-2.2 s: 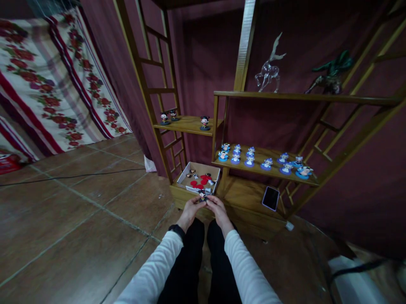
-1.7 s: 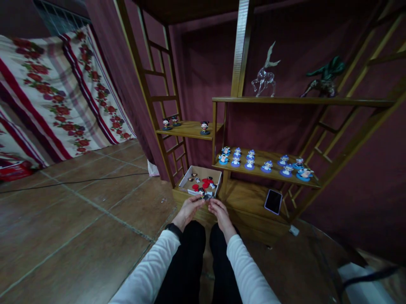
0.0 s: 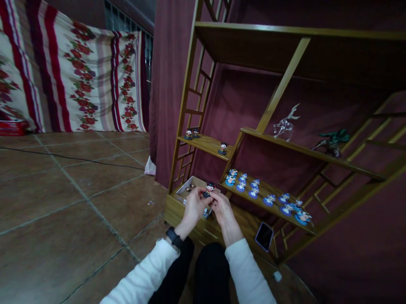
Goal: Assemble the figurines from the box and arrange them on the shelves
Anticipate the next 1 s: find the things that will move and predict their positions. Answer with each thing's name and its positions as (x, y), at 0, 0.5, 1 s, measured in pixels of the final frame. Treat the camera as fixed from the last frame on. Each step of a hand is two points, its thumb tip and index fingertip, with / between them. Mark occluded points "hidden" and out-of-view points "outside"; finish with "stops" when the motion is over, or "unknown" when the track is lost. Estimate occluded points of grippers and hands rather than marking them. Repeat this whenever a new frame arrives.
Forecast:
black-haired figurine on dark base: (209, 189) (208, 182) (207, 179)
left hand: (212, 199)/(207, 192) (210, 191)/(207, 186) (201, 188)/(204, 180)
right hand: (210, 194)/(210, 192) (213, 187)/(212, 187) (218, 187)/(215, 185)

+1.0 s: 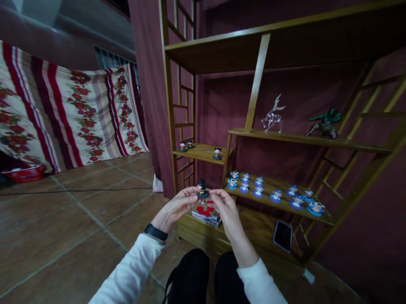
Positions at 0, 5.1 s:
black-haired figurine on dark base: (202, 189) (222, 147)
left hand: (199, 199)/(201, 190) (222, 155)/(223, 153)

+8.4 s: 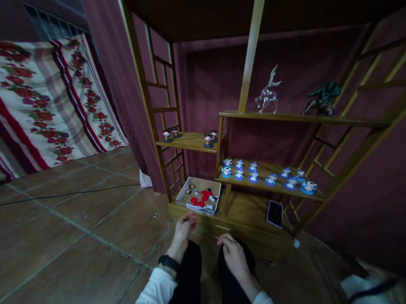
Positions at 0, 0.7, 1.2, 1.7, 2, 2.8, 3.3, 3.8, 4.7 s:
blue and white figurine: (212, 198) (212, 198) (212, 198) (210, 197) (208, 194) (211, 187) (207, 190) (210, 201) (212, 219)
red round base: (200, 203) (200, 203) (200, 203) (200, 203) (200, 203) (201, 199) (202, 196) (196, 205) (206, 225)
left hand: (196, 220)/(193, 214) (192, 198)/(189, 195) (181, 189)/(179, 185) (185, 186)/(183, 184) (190, 188)/(189, 186) (203, 199)/(203, 196) (200, 193)/(201, 192) (192, 201)/(198, 198) (202, 220)/(208, 221)
right hand: (229, 249)/(218, 248) (217, 215)/(211, 213) (214, 195)/(211, 192) (212, 197)/(211, 195) (210, 197)/(207, 193) (210, 188)/(213, 186) (207, 191)/(209, 189) (211, 202)/(213, 198) (211, 223)/(213, 215)

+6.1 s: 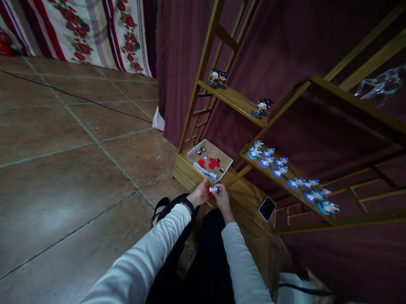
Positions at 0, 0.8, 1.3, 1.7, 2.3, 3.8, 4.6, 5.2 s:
left hand: (207, 178)/(216, 185) (207, 178)/(213, 185) (207, 178)/(214, 185) (207, 178)/(215, 185) (210, 183)/(210, 186) (213, 180)/(207, 185) (213, 181)/(207, 186) (213, 186)/(213, 186)

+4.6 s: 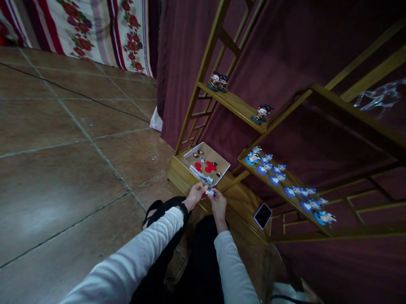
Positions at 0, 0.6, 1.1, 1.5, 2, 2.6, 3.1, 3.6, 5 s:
red round base: (206, 194) (206, 196) (207, 196) (208, 195) (217, 189) (216, 192) (214, 191) (210, 192) (211, 199)
left hand: (209, 186)/(203, 191) (209, 191)/(209, 192) (208, 192)/(210, 191) (208, 193)/(209, 192) (214, 196)/(215, 188) (215, 196)/(216, 192) (213, 193)/(214, 191) (210, 194)/(211, 193) (212, 197)/(212, 194)
right hand: (209, 195)/(211, 189) (210, 194)/(213, 186) (211, 194)/(211, 191) (212, 193)/(211, 192) (222, 197)/(222, 189) (219, 195)/(216, 192) (216, 195)/(214, 191) (214, 195)/(211, 191) (214, 196)/(214, 193)

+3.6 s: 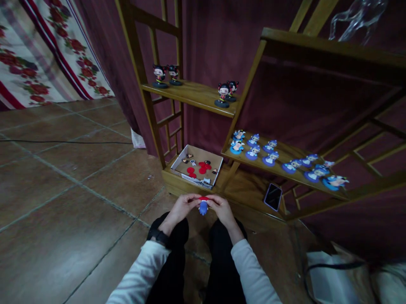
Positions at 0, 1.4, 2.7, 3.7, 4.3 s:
blue and white figurine: (203, 208) (208, 197) (208, 203) (207, 197) (209, 196)

